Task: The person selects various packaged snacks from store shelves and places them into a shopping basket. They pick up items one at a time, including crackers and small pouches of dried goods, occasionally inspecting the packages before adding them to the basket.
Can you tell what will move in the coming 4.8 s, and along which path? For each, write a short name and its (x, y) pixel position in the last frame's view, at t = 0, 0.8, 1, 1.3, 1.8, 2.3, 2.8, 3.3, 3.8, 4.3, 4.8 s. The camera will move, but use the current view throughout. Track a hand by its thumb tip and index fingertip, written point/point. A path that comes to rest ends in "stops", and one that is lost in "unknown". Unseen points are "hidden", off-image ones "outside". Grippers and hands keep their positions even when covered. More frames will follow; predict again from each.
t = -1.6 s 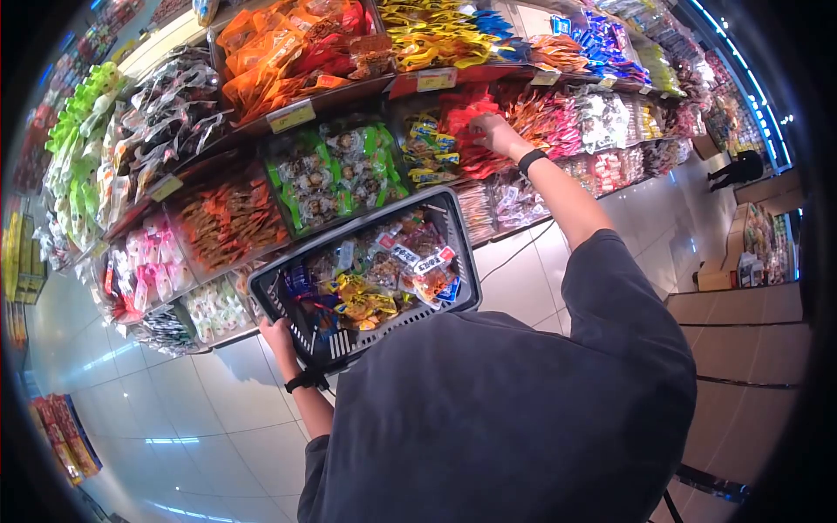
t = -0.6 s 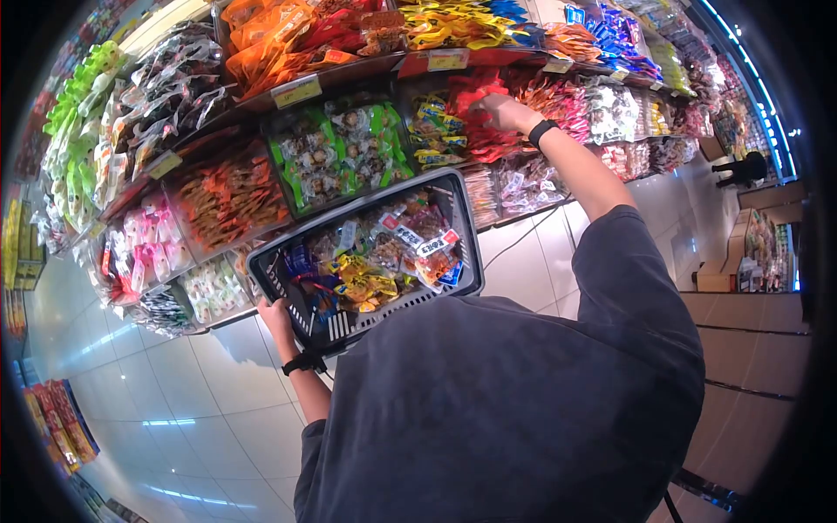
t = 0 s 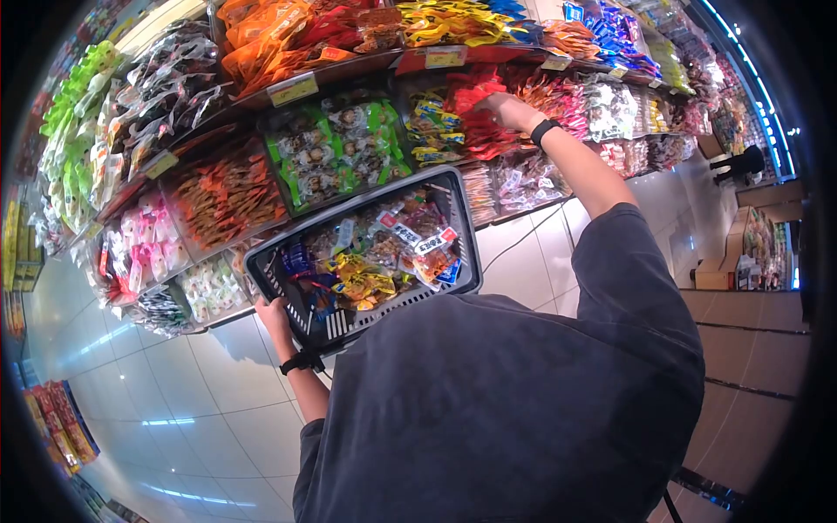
red snack pouch: (472, 99) (472, 98) (473, 97) (477, 96) (476, 130) (358, 274) (358, 285) stops
red snack pouch: hidden hidden hidden hidden hidden hidden (478, 105) (477, 102) (478, 112) (364, 312) (364, 312)
right hand: (494, 116)/(476, 108) (485, 121)/(480, 113) (485, 115)/(481, 109) (493, 95)/(493, 89) (516, 124)/(512, 128) (405, 248)/(400, 238) (488, 119)/(483, 110) (480, 126)/(484, 122) (496, 109)/(503, 109) (437, 170)/(433, 162) (433, 104)/(430, 86)

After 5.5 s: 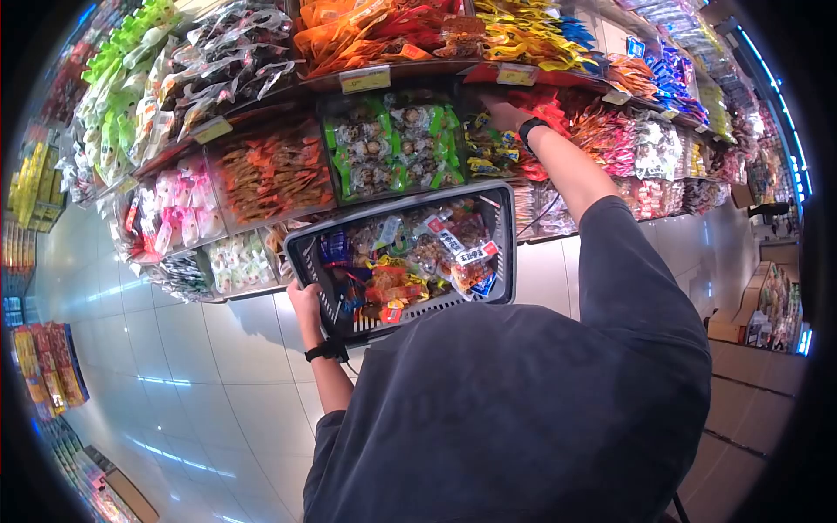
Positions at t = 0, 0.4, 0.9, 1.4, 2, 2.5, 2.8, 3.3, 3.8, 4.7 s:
gray shopping basket: (400, 263) (402, 262) (401, 264) (401, 261) (402, 266) (401, 267) (407, 259) (421, 259) (396, 269) (379, 267)
green and yellow snack packets: (485, 122) (483, 120) (508, 121) (394, 261) (389, 274) stops
right hand: (480, 126)/(474, 101) (482, 130)/(474, 111) (519, 130)/(518, 114) (443, 263)/(430, 233) (502, 262)/(501, 250) (504, 260)/(517, 240) (499, 242)/(511, 240) (499, 243)/(509, 244) (524, 213)/(518, 220) (526, 192)/(526, 191)

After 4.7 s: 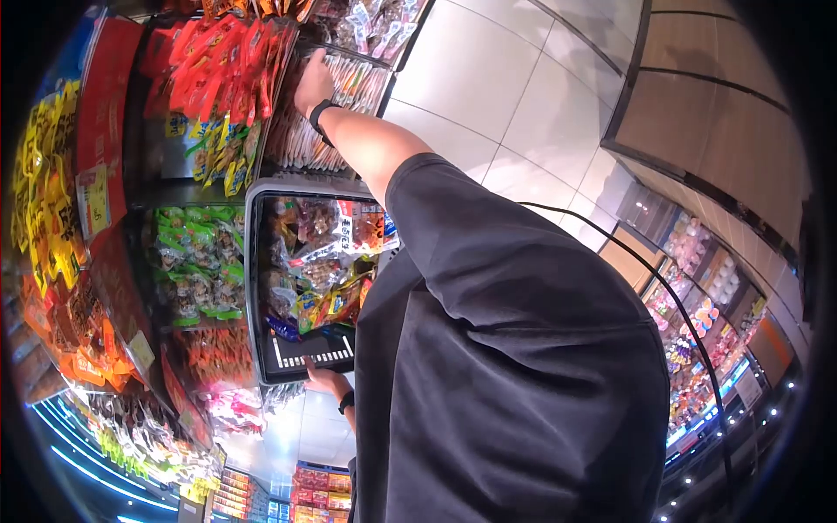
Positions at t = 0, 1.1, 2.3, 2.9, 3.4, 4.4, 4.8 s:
gray shopping basket: (323, 281) (325, 280) (334, 268) (327, 270) (321, 276) (334, 309) (342, 329)
pale clear snack pouch: (318, 68) (318, 68) (317, 60) (349, 185) (287, 324) stops
left hand: (304, 355)/(305, 356) (304, 356)/(308, 357) (306, 357)/(303, 357) (302, 358)/(304, 357) (303, 359)/(303, 356) (342, 390)/(337, 392) (360, 399)/(356, 401)
right hand: (314, 70)/(314, 67) (306, 66)/(302, 55) (304, 64)/(308, 62) (342, 186)/(335, 185) (300, 237)/(289, 234) (354, 258)/(336, 240) (341, 277)/(324, 262)

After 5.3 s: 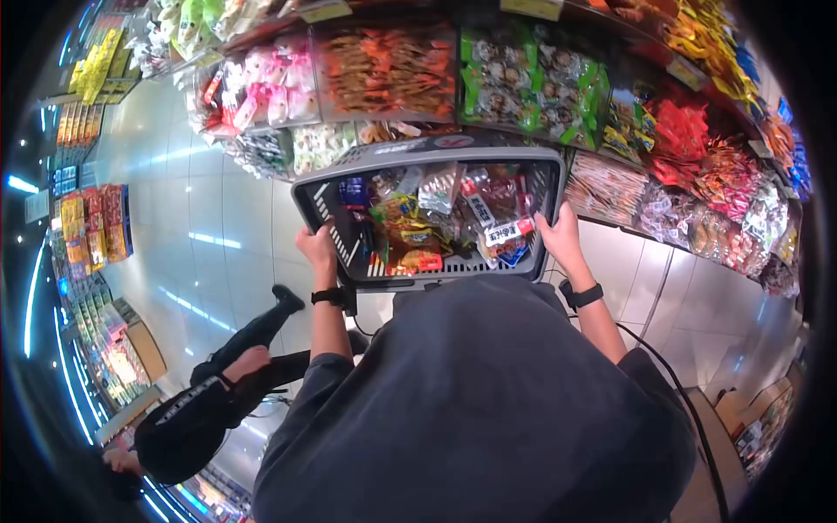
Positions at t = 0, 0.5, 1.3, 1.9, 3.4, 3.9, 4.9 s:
gray shopping basket: (429, 216) (417, 189) (425, 189) (421, 189) (415, 190) (416, 190) (408, 198)
clear cracker packet: hidden hidden hidden hidden (645, 9) (647, 11) (440, 167)
left hand: (330, 219)/(327, 220) (323, 185)/(319, 183) stops
right hand: (540, 216)/(550, 194) (523, 204)/(540, 184) (779, 300)/(788, 298) (665, 33)/outside (651, 17)/outside (671, 15)/(674, 6) (457, 149)/(460, 128)

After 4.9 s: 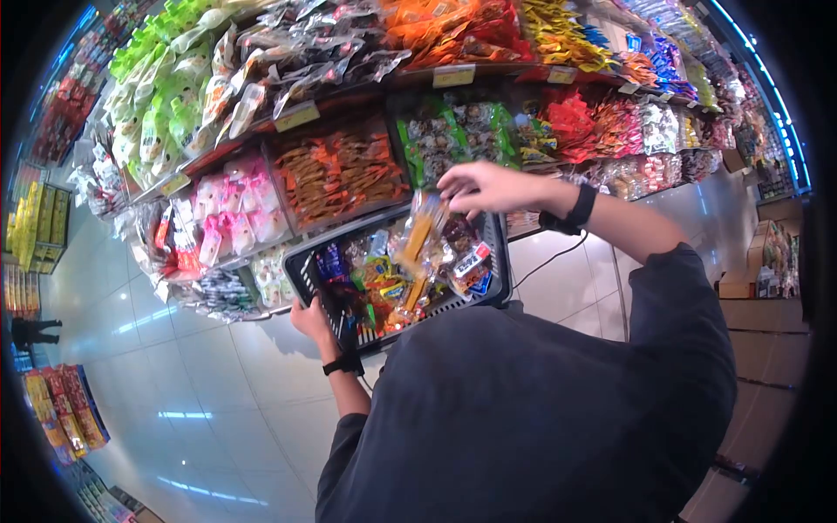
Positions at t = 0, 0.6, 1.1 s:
clear cracker packet: (421, 233) (398, 254) (398, 254)
right hand: (455, 196)/(446, 183) (500, 29)/(502, 8) (503, 29)/(496, 16)

